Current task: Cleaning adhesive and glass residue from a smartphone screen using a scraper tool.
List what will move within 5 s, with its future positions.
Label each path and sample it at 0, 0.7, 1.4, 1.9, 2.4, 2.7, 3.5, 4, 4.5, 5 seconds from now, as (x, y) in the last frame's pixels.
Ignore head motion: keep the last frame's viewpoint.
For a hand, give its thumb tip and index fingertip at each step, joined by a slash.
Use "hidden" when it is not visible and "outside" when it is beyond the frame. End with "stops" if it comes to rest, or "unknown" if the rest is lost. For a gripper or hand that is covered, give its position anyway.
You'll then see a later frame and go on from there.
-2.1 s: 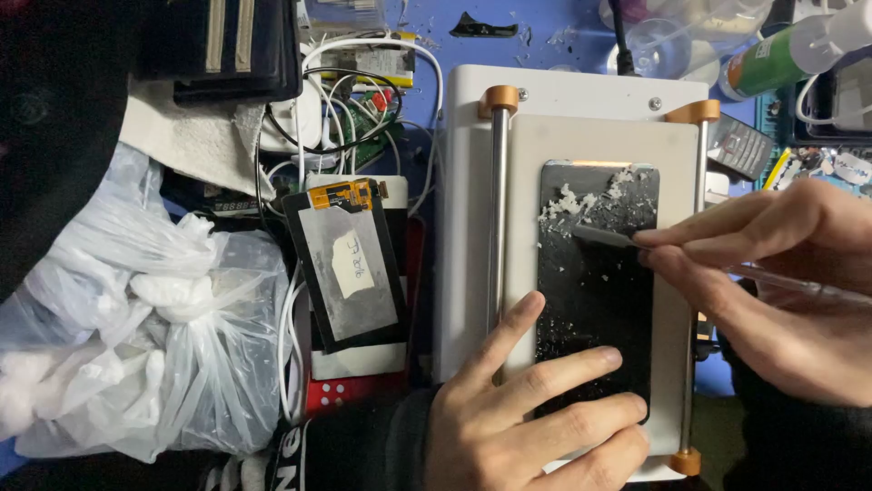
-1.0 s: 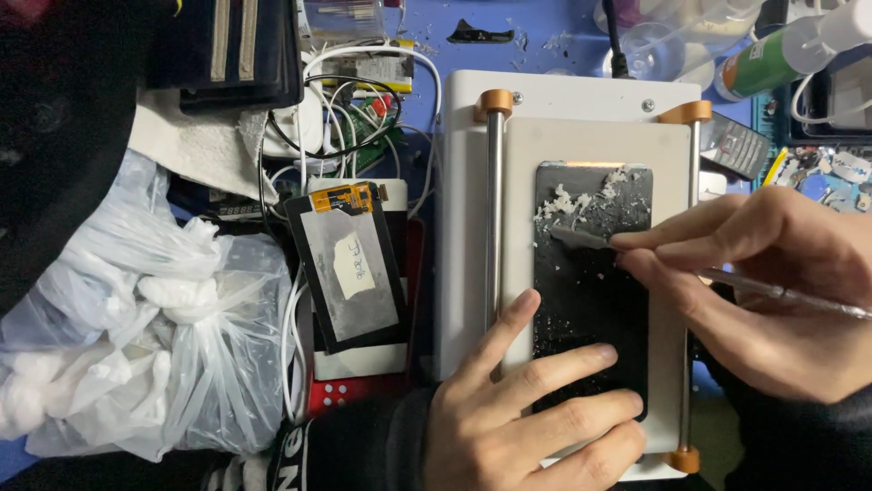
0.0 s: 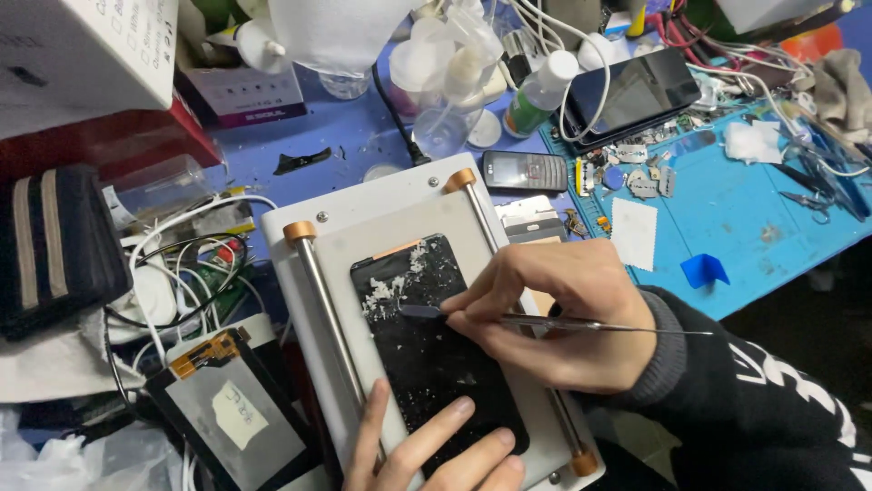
metal scraper tool: (548, 322) (526, 332) (530, 315) (524, 304) (520, 319) (515, 319) (510, 318) (538, 326) (532, 328) (539, 332)
left hand: (512, 471)/(514, 456) (515, 472)/(506, 468) (495, 469)/(489, 462) (495, 469)/(488, 462) (493, 472)/(489, 463) stops
right hand: (475, 325)/(502, 319) (456, 344)/(465, 335) (488, 312)/(501, 308) (480, 301)/(499, 295) (471, 315)/(484, 308) (473, 319)/(483, 312) (464, 318)/(470, 309) (477, 327)/(473, 332) (479, 318)/(485, 312) (484, 322)/(495, 316)

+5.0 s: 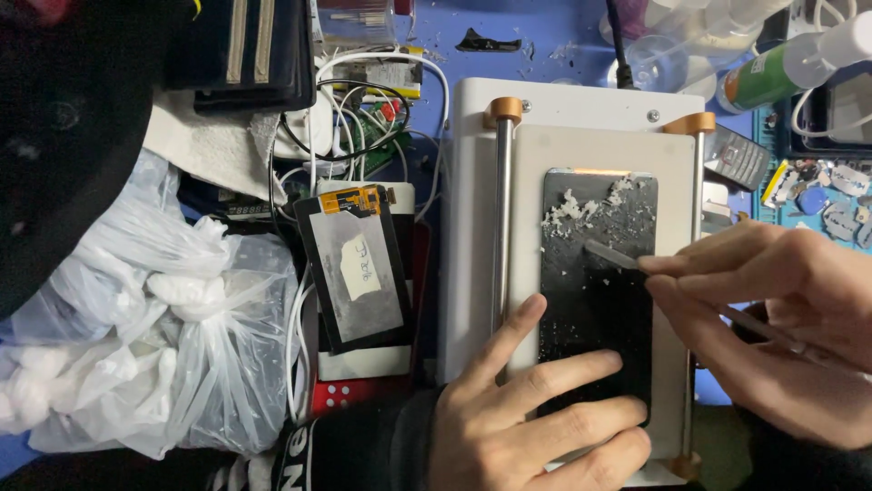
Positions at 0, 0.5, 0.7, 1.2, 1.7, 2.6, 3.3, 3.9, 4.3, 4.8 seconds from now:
metal scraper tool: (756, 326) (734, 313) (736, 307) (735, 313) (742, 315) (729, 315) (750, 322) (743, 321) (741, 317) (721, 302)
right hand: (661, 290)/(701, 289) (656, 284)/(684, 280) (647, 277)/(685, 279) (649, 278)/(679, 275) (650, 277)/(683, 277) (641, 279)/(681, 278) (665, 289)/(690, 285) (651, 283)/(683, 284) (653, 280)/(693, 278) (647, 278)/(680, 264)

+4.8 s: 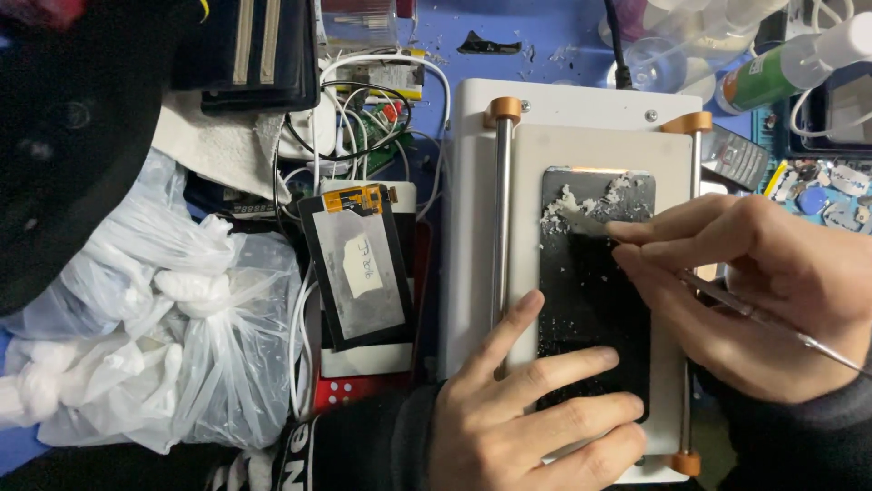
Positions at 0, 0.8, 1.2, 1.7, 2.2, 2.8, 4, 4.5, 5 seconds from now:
metal scraper tool: (722, 296) (728, 298) (720, 294) (709, 295) (722, 306) (704, 297) (708, 314) stops
right hand: (649, 273)/(682, 258) (644, 278)/(674, 271) (648, 272)/(683, 268) (631, 277)/(663, 270) (638, 284)/(662, 281) (634, 280)/(657, 276) (623, 283)/(659, 282) stops

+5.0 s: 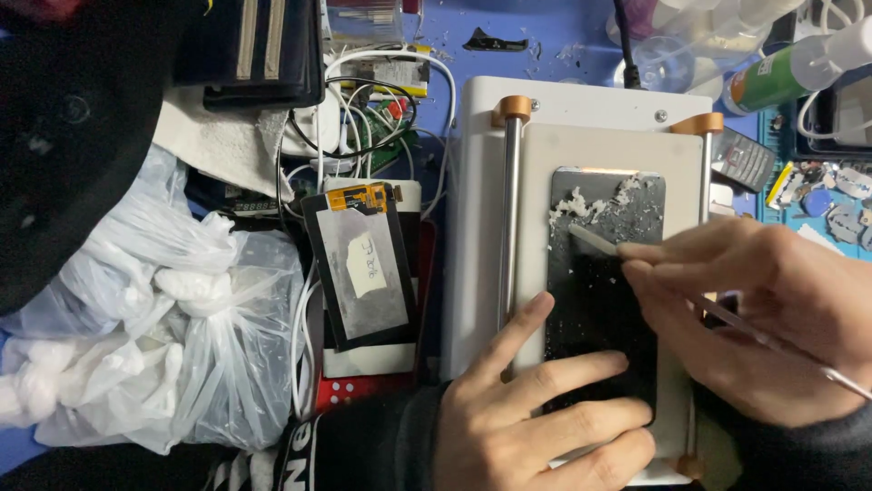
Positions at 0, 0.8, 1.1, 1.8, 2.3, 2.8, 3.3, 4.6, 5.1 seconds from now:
metal scraper tool: (729, 318) (741, 334) (734, 328) (743, 316) (729, 331) (741, 334) (734, 333) (713, 324) (706, 323)
right hand: (640, 287)/(676, 281) (643, 300)/(669, 289) (641, 288)/(674, 285) (650, 280)/(688, 278) (637, 282)/(669, 284) (643, 291)/(680, 290) (638, 288)/(672, 286) (631, 289)/(652, 278) (623, 284)/(649, 277)

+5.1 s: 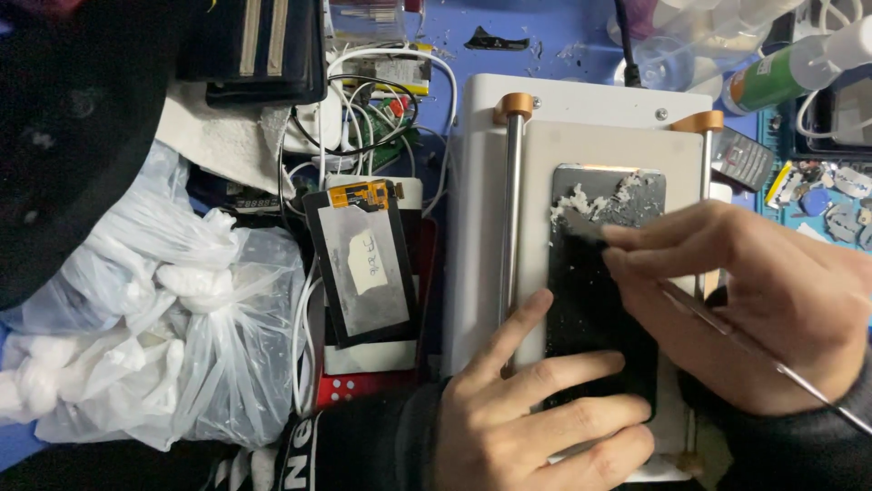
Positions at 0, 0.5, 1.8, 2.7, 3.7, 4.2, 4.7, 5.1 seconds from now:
metal scraper tool: (708, 318) (714, 341) (863, 334) outside outside outside outside outside
left hand: (624, 450)/(635, 438) (618, 455)/(634, 436) outside/(666, 482) outside outside outside outside (649, 380)/(607, 352)
right hand: (625, 280)/(651, 273) (630, 302)/(656, 288) outside/(842, 338) outside outside outside/(844, 449) outside/(865, 462) outside/(867, 438)

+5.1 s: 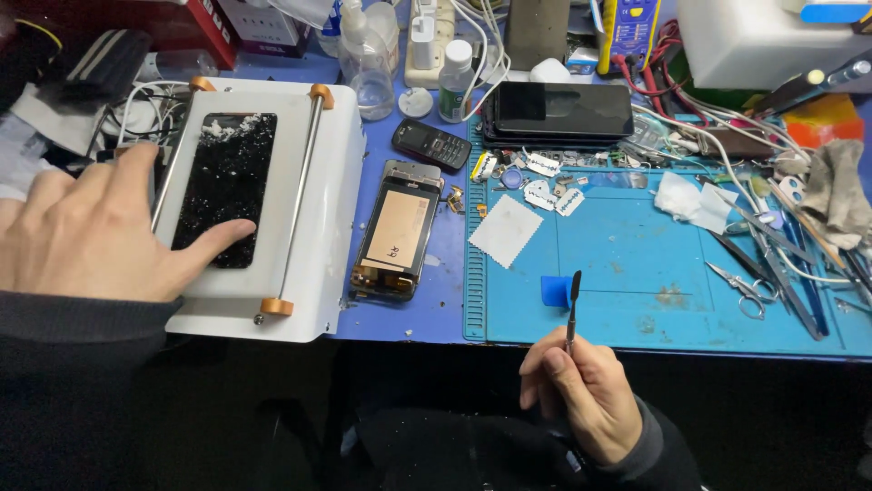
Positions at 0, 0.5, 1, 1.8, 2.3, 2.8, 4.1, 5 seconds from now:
metal scraper tool: (570, 345) (597, 344) (596, 347) (575, 348) (578, 357) (599, 335) (688, 263) (703, 314)
black phone screen with adhesive residue: (223, 188) (223, 188) (223, 188) (197, 185) (195, 180) (480, 262) (651, 314) (624, 306)
left hand: (237, 235)/(135, 167) (187, 190)/(133, 203) (228, 206)/(124, 222) (218, 215)/(117, 236) (167, 186)/(138, 193) (431, 303)/(424, 291) (597, 346)/(585, 279) (576, 345)/(574, 266)
right hand: (553, 350)/(529, 366) (580, 349)/(554, 365) (579, 351)/(554, 369) (558, 351)/(538, 366) (561, 353)/(541, 372) (591, 340)/(554, 341) (687, 290)/(658, 258) (666, 314)/(688, 304)

